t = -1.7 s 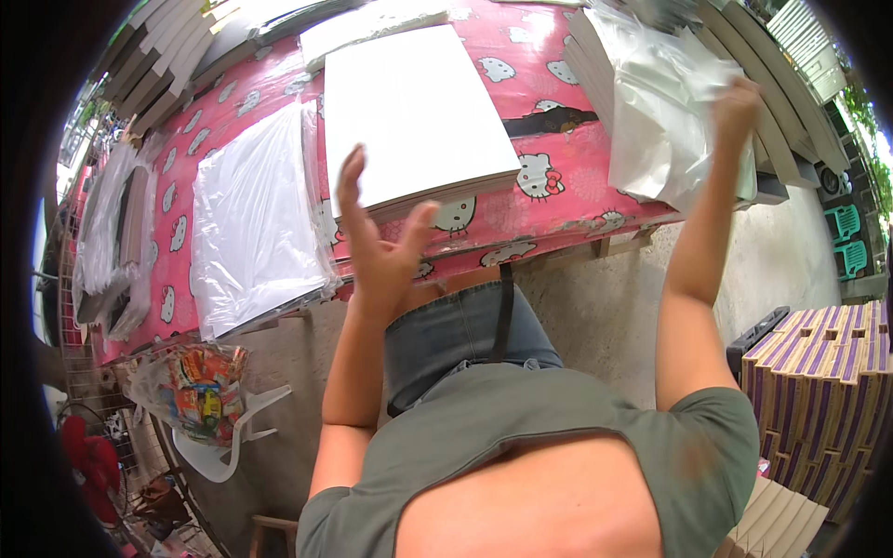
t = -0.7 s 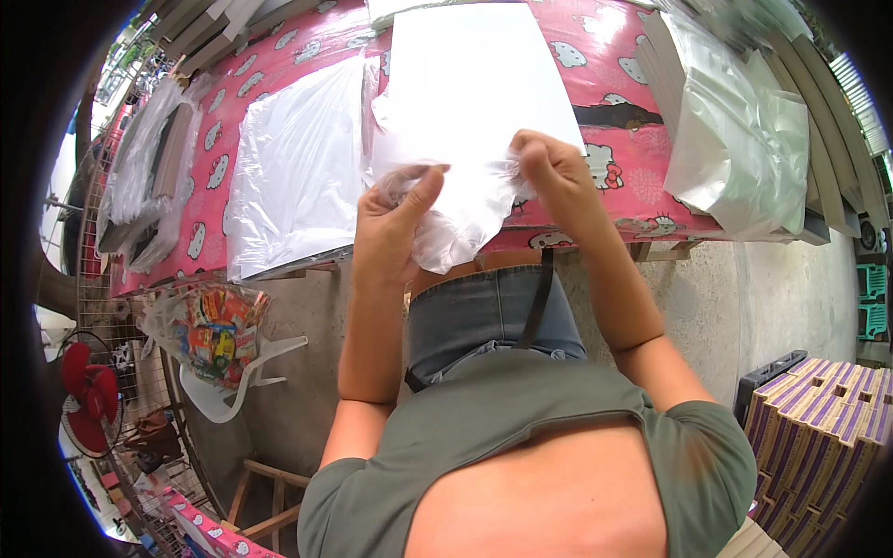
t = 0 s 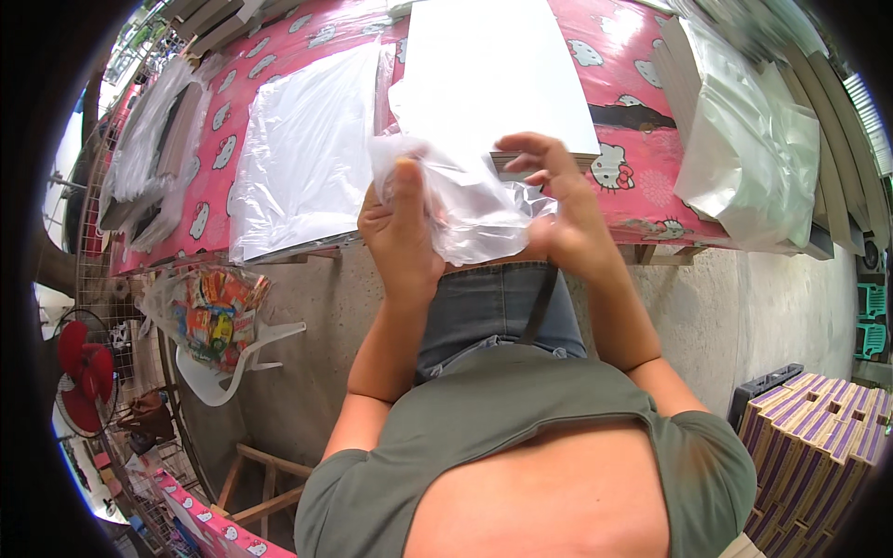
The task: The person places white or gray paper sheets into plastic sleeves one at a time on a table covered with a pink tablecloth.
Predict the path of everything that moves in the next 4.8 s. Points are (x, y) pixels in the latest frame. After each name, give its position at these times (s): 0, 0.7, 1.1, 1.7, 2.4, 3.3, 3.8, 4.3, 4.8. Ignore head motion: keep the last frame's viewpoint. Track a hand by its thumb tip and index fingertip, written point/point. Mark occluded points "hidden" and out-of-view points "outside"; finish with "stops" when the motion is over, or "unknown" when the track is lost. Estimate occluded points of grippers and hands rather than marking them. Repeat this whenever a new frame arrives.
white and dark gray paper sheet: (495, 70) (495, 70) (495, 70) (495, 70) (488, 104) outside (498, 188) (443, 165) (291, 152)
clear plastic sleeve: (467, 206) (478, 238) (494, 244) (456, 269) (507, 220) outside (478, 124) (439, 163) (290, 152)
left hand: (401, 159)/(417, 152) (444, 200)/(458, 213) (343, 264)/(379, 238) (379, 244)/(404, 233) (415, 194)/(407, 186) (351, 72)/(354, 82) (425, 237)/(369, 152) (351, 294)/(361, 284) (235, 248)/(230, 239)
right hand: (526, 164)/(521, 156) (536, 254)/(535, 261) (582, 300)/(557, 292) (585, 264)/(569, 248) (609, 205)/(606, 184) (604, 66)/(596, 70) (589, 202)/(588, 152) (556, 316)/(551, 281) (355, 239)/(354, 204)

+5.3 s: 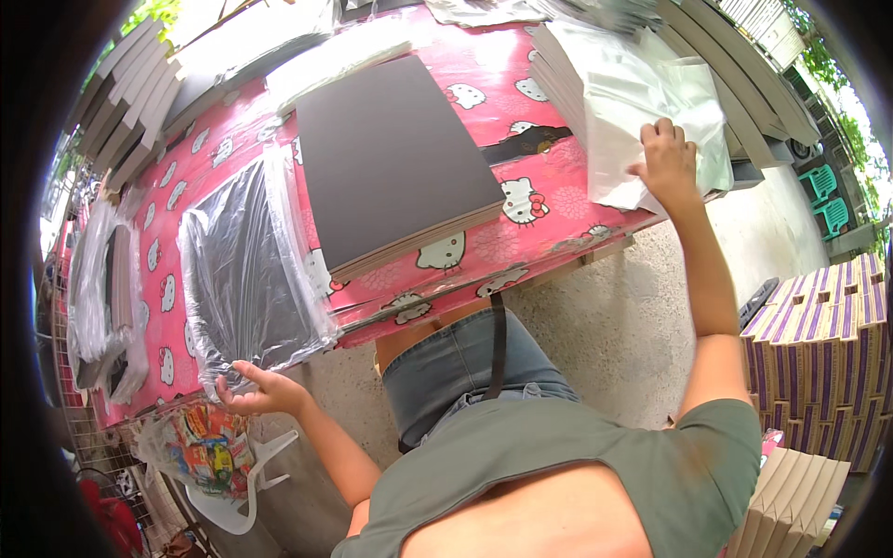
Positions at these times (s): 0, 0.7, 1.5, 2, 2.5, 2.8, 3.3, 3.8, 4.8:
white and dark gray paper sheet: (391, 156) (391, 156) (391, 156) (391, 156) (391, 156) (391, 156) (391, 156) (391, 156) (357, 86)
clear plastic sleeve: (653, 119) (427, 321) (430, 327) (426, 333) (460, 319) (430, 327) (421, 355) (427, 250) (241, 65)
left hand: (235, 367)/(222, 380) (399, 280)/(403, 272) (366, 295)/(367, 281) (342, 297)/(351, 284) (377, 349)/(389, 343) (284, 369)/(330, 355) (295, 354)/(335, 330) (313, 266)/(324, 260) (77, 209)/(108, 133)
right hand: (635, 150)/(646, 140) (467, 301)/(465, 295) (444, 275)/(448, 272) (443, 286)/(445, 285) (509, 327)/(492, 326) (533, 337)/(514, 339) (529, 322)/(519, 323) (499, 193)/(501, 177) outside

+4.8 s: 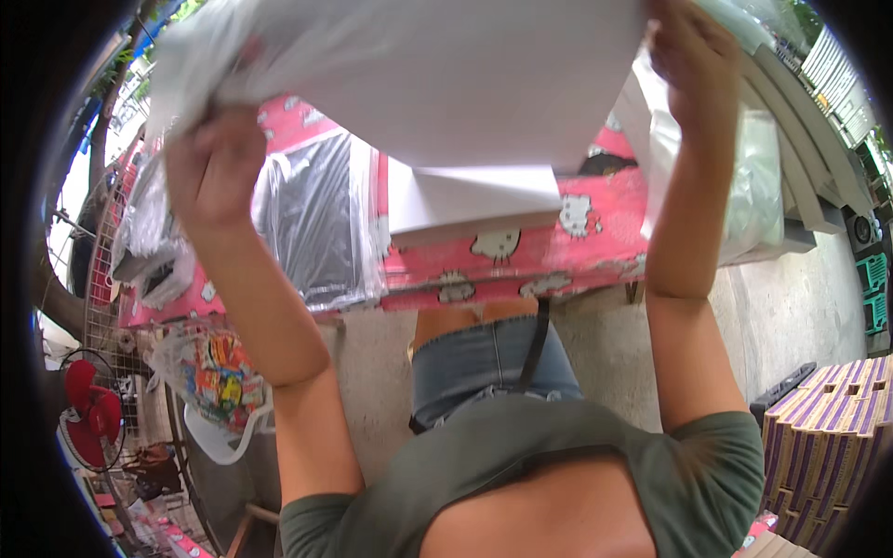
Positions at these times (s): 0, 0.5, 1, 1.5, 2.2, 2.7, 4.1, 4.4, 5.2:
white and dark gray paper sheet: (460, 77) (492, 44) (472, 89) (474, 259) (308, 218) (324, 212) stops
clear plastic sleeve: (363, 35) outside (469, 41) (475, 244) (308, 218) (324, 212) stops
clear plastic sleeve: hidden hidden hidden hidden hidden (719, 176) (488, 285) (495, 293) (489, 296)
left hand: (199, 94)/(246, 48) (363, 19)/(362, 38) (409, 114)/(352, 89) (373, 339)/(350, 304) (238, 314)/(241, 302) (318, 279)/(311, 272) (405, 231)/(440, 231) (427, 243)/(432, 235) (388, 234)/(402, 239)
right hand: (624, 29)/(620, 21) outside (581, 102)/(607, 77) (593, 327)/(575, 301) (358, 305)/(361, 290) (680, 213)/(684, 201) (530, 224)/(534, 236) (524, 231)/(529, 241) (509, 265)/(506, 262)

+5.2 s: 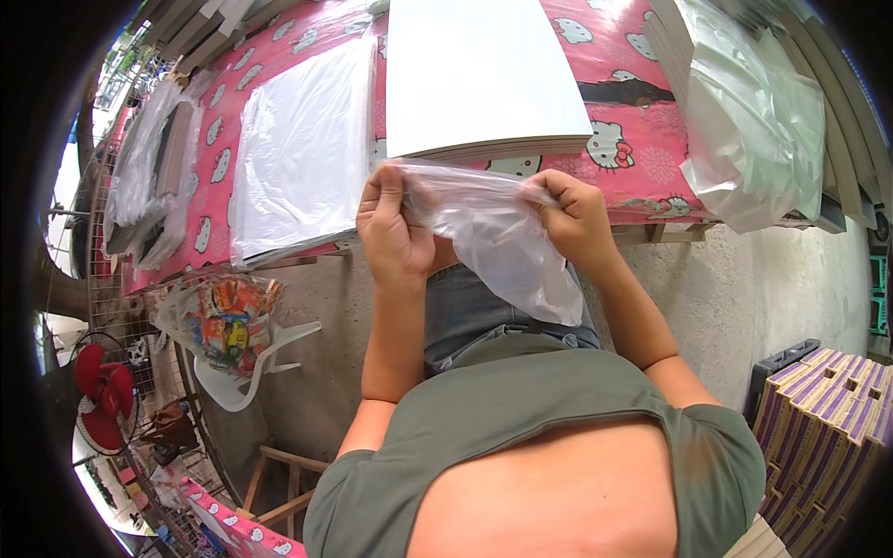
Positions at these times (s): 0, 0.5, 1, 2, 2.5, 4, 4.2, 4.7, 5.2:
white and dark gray paper sheet: (481, 70) (481, 70) (481, 70) (481, 70) (482, 57) outside (490, 105) (473, 196) (328, 149)
clear plastic sleeve: (500, 234) (484, 239) (484, 294) (562, 242) (494, 150) outside (476, 26) (473, 189) (329, 149)
left hand: (379, 165)/(395, 170) (399, 190)/(415, 195) (379, 226)/(408, 178) (428, 264)/(435, 260) (400, 145)/(400, 152) (330, 0)/(309, 2) (363, 71)/(338, 49) (359, 307)/(345, 272) (230, 256)/(232, 246)
right hand: (523, 197)/(520, 194) (568, 211)/(555, 213) (586, 243)/(567, 241) (649, 183)/(632, 184) (583, 127)/(584, 120) outside (598, 26)/(598, 14) (615, 313)/(598, 274) (432, 241)/(415, 203)

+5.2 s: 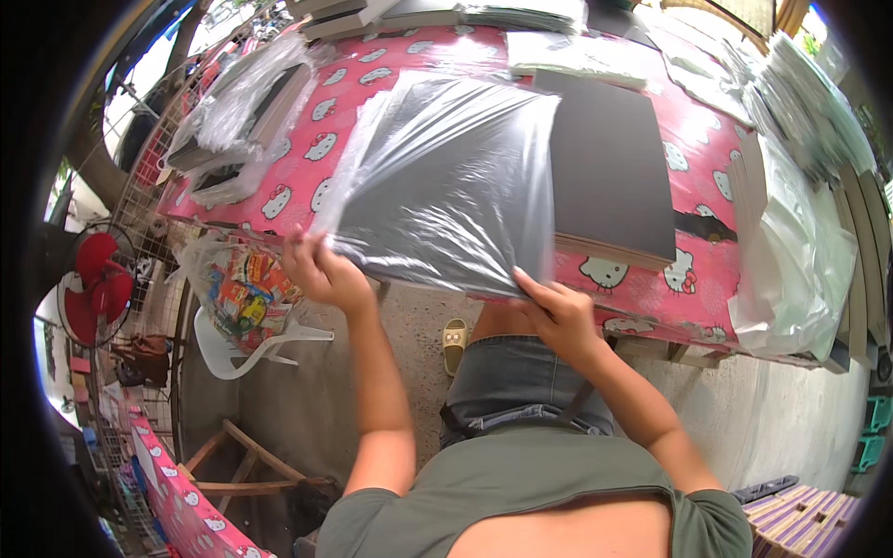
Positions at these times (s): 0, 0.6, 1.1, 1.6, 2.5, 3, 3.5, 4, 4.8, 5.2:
white and dark gray paper sheet: (449, 188) (418, 174) (410, 177) stops
clear plastic sleeve: (449, 188) (418, 174) (410, 177) stops
clear plastic sleeve: hidden hidden (797, 279) (736, 261) (598, 292) (618, 285) (598, 273) (586, 272) (616, 306) (590, 324)
pile of clear plastic sleeves: (795, 258) (795, 258) (795, 258) (795, 258) (787, 223) (823, 261) stops
left hand: (314, 243)/(322, 234) (341, 252)/(351, 247) (332, 256)/(338, 245) (622, 313)/(605, 240) (597, 281)/(579, 237) (620, 291)/(615, 224) (545, 215)/(552, 202) (533, 246)/(527, 208) (582, 267)/(591, 262) (528, 259)/(543, 271)
right hand: (519, 310)/(519, 273) (457, 301)/(461, 255) (763, 313)/(772, 304) (690, 312)/(692, 297) (808, 198)/(825, 186) (740, 235)/(770, 182) (647, 274)/(658, 252) (648, 289)/(667, 260) (639, 279)/(650, 272) (624, 382)/(617, 374)

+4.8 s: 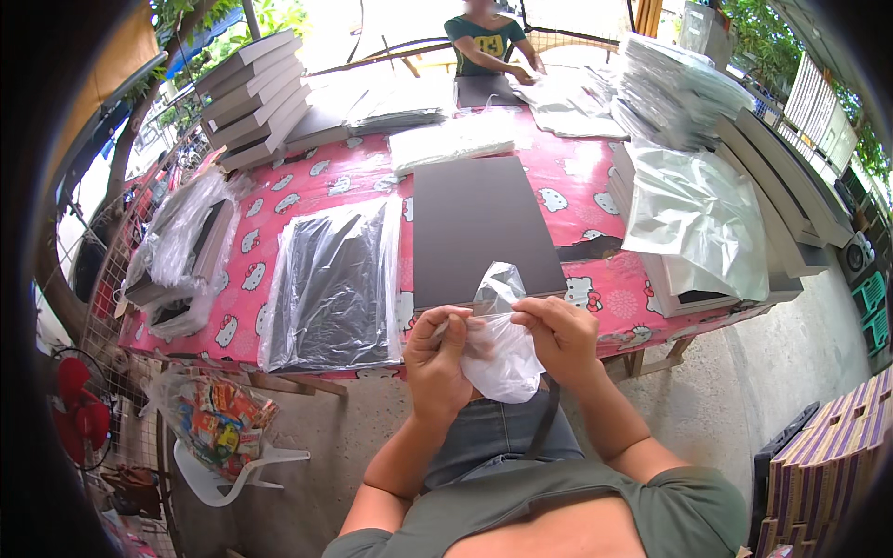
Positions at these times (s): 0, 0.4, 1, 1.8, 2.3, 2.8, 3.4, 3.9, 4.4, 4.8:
white and dark gray paper sheet: (481, 227) (481, 227) (481, 227) (481, 227) (481, 227) (489, 276) (481, 266) (488, 175) (488, 160) (484, 259)
clear plastic sleeve: (500, 342) (484, 363) (525, 399) (454, 381) (490, 312) (503, 385) (484, 356) (485, 94) (485, 124) (480, 234)
left hand: (459, 321)/(466, 315) (416, 328)/(433, 334) (417, 411)/(441, 378) (395, 355)/(420, 328) (409, 306)/(417, 305) (427, 372)/(425, 368) (393, 356)/(392, 342) (355, 117)/(367, 103) (384, 189)/(367, 177) (418, 279)/(388, 236)
right hand: (514, 314)/(520, 305) (537, 400)/(530, 396) (573, 327)/(559, 332) (555, 376)/(546, 374) (565, 294)/(571, 284) (585, 351)/(581, 354) (572, 333)/(574, 314) (627, 102)/(607, 98) (577, 197)/(578, 192) (560, 256)/(567, 224)

